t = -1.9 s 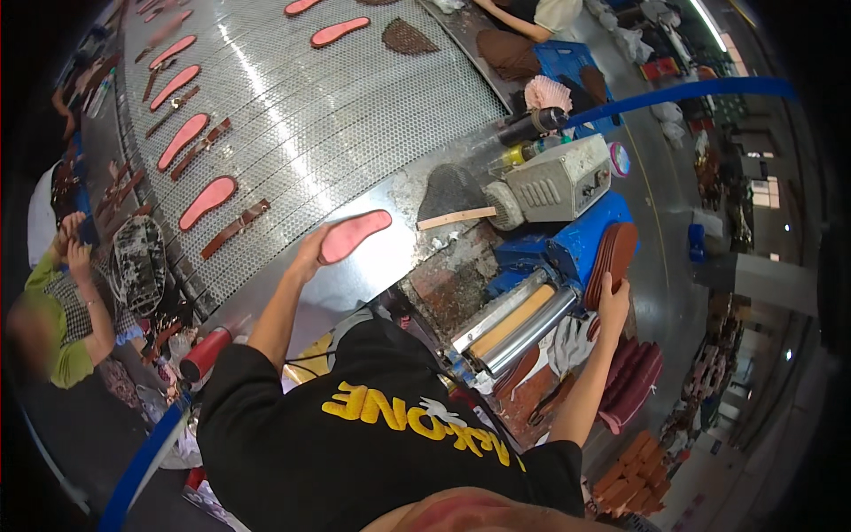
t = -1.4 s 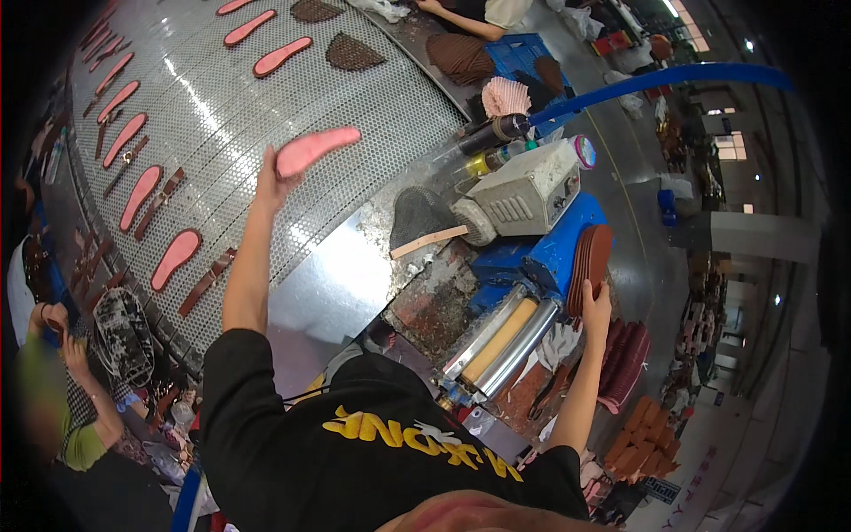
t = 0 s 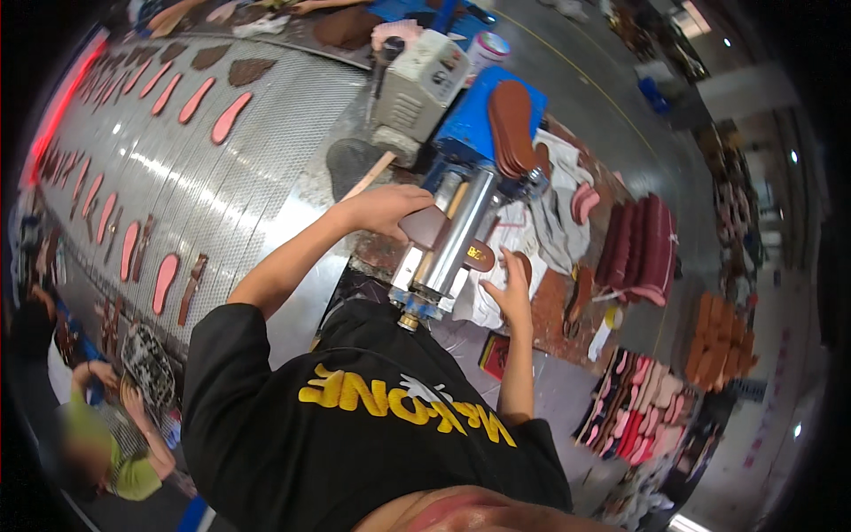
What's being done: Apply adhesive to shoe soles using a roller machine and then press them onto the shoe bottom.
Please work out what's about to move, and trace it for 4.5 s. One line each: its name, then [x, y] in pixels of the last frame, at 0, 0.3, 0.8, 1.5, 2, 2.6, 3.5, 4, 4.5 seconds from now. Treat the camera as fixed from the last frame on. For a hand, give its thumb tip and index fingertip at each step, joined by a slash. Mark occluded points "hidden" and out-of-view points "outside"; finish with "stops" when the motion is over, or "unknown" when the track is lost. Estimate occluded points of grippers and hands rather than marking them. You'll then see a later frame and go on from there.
brown insole with pink underside: [445, 239] [396, 220] [267, 256] [261, 126] stops
brown insole with pink underside: [524, 269] [524, 269] [524, 269] [524, 269] [520, 275] [510, 265] [327, 244] [217, 299] [192, 298]
left hand: [404, 237]/[433, 200] [354, 219]/[381, 189] [239, 268]/[257, 261] [246, 194]/[256, 195] [313, 244]/[317, 245] [401, 236]/[413, 209] [334, 248]/[338, 218] [217, 312]/[220, 305] [308, 255]/[311, 251]
right hand: [485, 283]/[503, 249] [475, 319]/[476, 303] [459, 348]/[458, 340] [465, 357]/[464, 355] [504, 300]/[523, 304] [520, 293]/[536, 269] [507, 131]/[530, 126] [514, 131]/[531, 121] [501, 135]/[524, 122]

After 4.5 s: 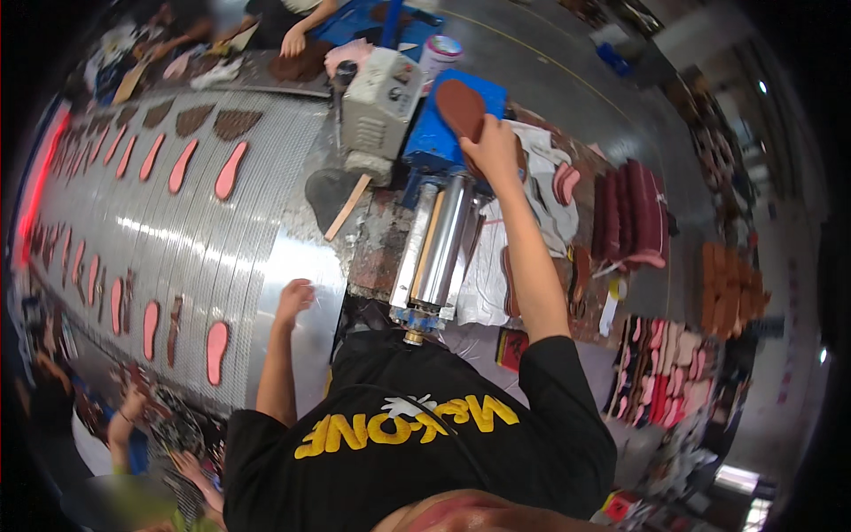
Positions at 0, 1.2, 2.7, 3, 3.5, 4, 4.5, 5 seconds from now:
brown insole with pink underside: [464, 116] [440, 248] [250, 246] [248, 212] [244, 175] stops
left hand: [306, 291]/[308, 286] [398, 269]/[421, 222] [228, 258]/[243, 250] [218, 220]/[239, 218] [229, 237]/[237, 245] [246, 209]/[236, 198] [274, 243]/[272, 237] [325, 287]/[322, 281]
right hand: [467, 139]/[487, 121] [482, 270]/[492, 240] [459, 378]/[456, 376] [455, 374]/[453, 371] [463, 373]/[460, 371] [467, 383]/[466, 380] [508, 309]/[517, 306] [509, 295]/[524, 296]

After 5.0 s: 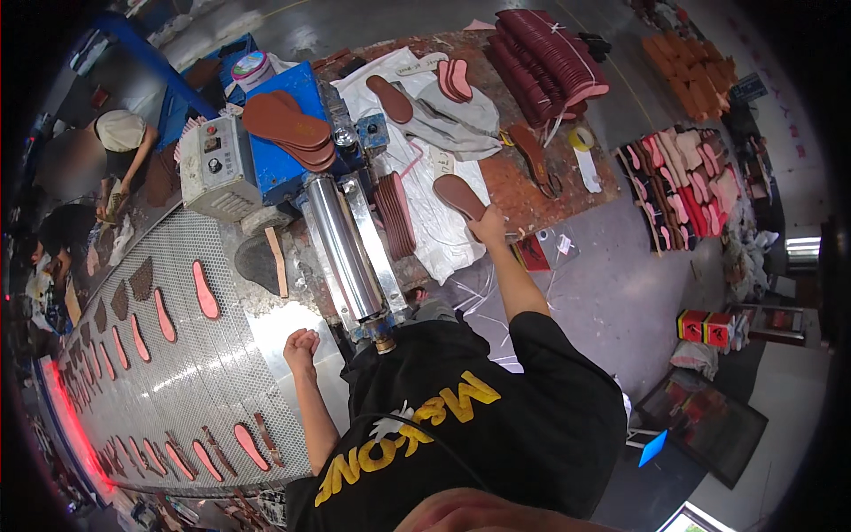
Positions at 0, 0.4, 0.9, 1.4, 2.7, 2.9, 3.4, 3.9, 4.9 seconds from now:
brown insole with pink underside: [460, 197] [438, 204] [329, 259] [291, 323] [269, 438] stops
brown insole with pink underside: [285, 122] [285, 122] [285, 122] [285, 122] [285, 122] [276, 118] [275, 120] [269, 123] [378, 238]
left hand: [310, 334]/[305, 330] [295, 304]/[293, 295] [320, 289]/[302, 247] [304, 330]/[293, 308] [321, 371]/[317, 368] [326, 364]/[323, 356] [321, 348]/[319, 339] [328, 343]/[330, 339] [332, 293]/[315, 251]
right hand: [474, 220]/[490, 211] [477, 216]/[473, 185] [434, 255]/[433, 231] [475, 296]/[474, 297] [340, 136]/[342, 121] [299, 139]/[314, 108] [307, 126]/[308, 97] [302, 140]/[313, 106] [426, 211]/[420, 218]

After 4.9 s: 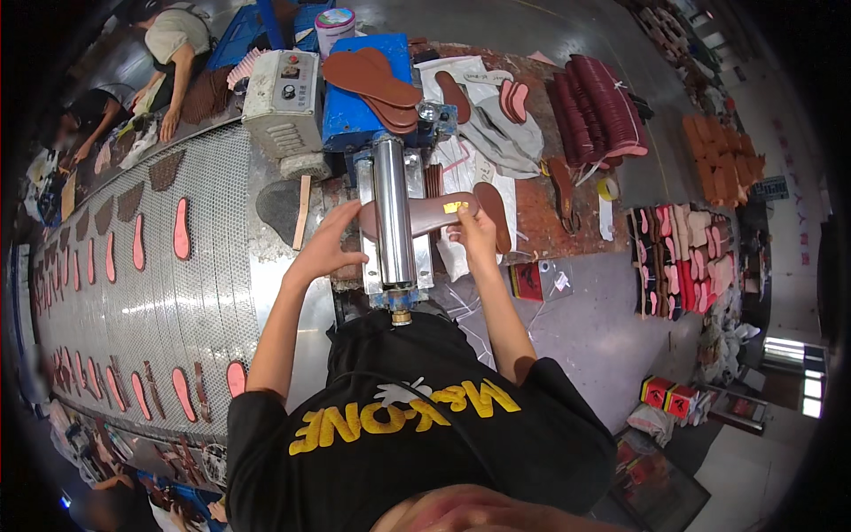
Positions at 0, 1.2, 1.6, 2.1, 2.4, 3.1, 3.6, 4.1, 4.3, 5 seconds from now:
brown insole with pink underside: [420, 215] [245, 285] [204, 216] stops
brown insole with pink underside: [493, 213] [493, 213] [493, 213] [493, 213] [493, 210] [459, 208] [358, 216] [301, 295] [299, 331] [264, 383]
left hand: [363, 253]/[360, 207] [233, 310]/[246, 300] [218, 249]/[234, 246] [301, 285]/[298, 280] [335, 310]/[330, 305] [322, 262]/[321, 244] [342, 242]/[337, 197] [305, 303]/[300, 287] [294, 335]/[295, 327] [272, 380]/[275, 375]
right hand: [472, 205]/[464, 209] [460, 305]/[459, 307] [468, 329]/[464, 326] [499, 256]/[503, 254] [493, 239]/[509, 232] [495, 224]/[497, 194] [464, 257]/[465, 238] [468, 300]/[462, 301] [463, 293]/[457, 293] [463, 289]/[456, 290]

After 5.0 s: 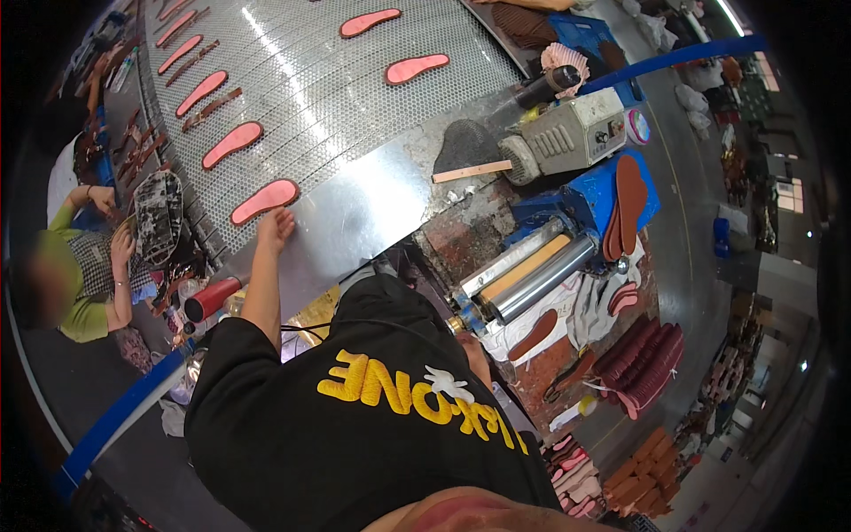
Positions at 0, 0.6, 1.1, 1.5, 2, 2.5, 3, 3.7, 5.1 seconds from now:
brown insole with pink underside: [265, 201] [274, 194] [273, 205] [267, 178] stops
brown insole with pink underside: [630, 202] [630, 202] [634, 198] [599, 313] [541, 277] [434, 170] [360, 121] [429, 75] [429, 75]
brown insole with pink underside: [533, 334] [533, 334] [533, 334] [533, 334] [533, 334] [533, 334] [533, 334] [533, 334] [530, 299]
left hand: [276, 209]/[281, 209] [268, 188]/[260, 185] [289, 174]/[284, 165] [390, 204]/[388, 204] [494, 248]/[541, 238] [417, 178]/[431, 168] [333, 119]/[337, 125] [410, 146]/[409, 154] [481, 240]/[508, 217]
right hand: [458, 341]/[453, 335] [651, 276]/[659, 272] [619, 225]/[638, 231] [587, 345]/[610, 336] [537, 327]/[565, 314] [460, 362]/[462, 355] [447, 373]/[449, 363] [425, 381]/[425, 375] [539, 337]/[561, 321]

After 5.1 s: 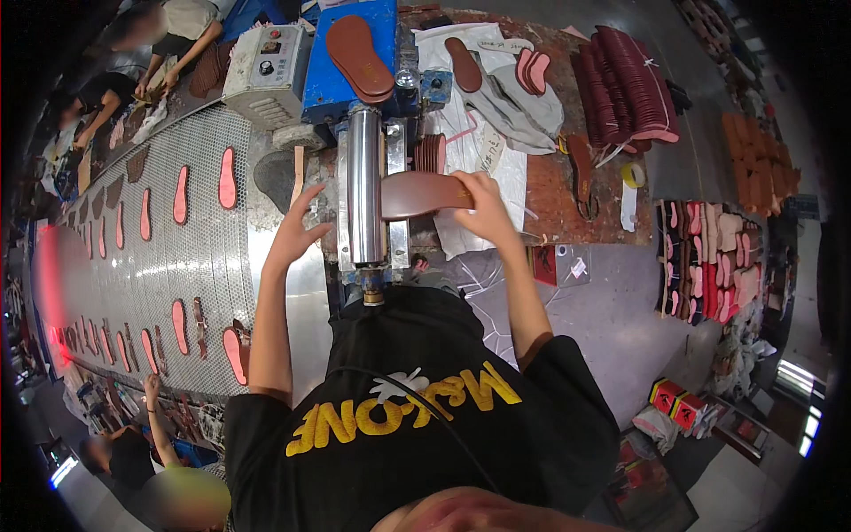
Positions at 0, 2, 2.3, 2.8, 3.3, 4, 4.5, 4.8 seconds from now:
brown insole with pink underside: [425, 194] [304, 284] [308, 280] [309, 286] [308, 295] [308, 297] [301, 305] [258, 326]
left hand: [325, 225]/[318, 188] [299, 286]/[301, 281] [303, 283]/[306, 279] [302, 289]/[311, 281] [301, 297]/[309, 290] [300, 300]/[310, 292] [291, 312]/[298, 303] [254, 337]/[257, 327]

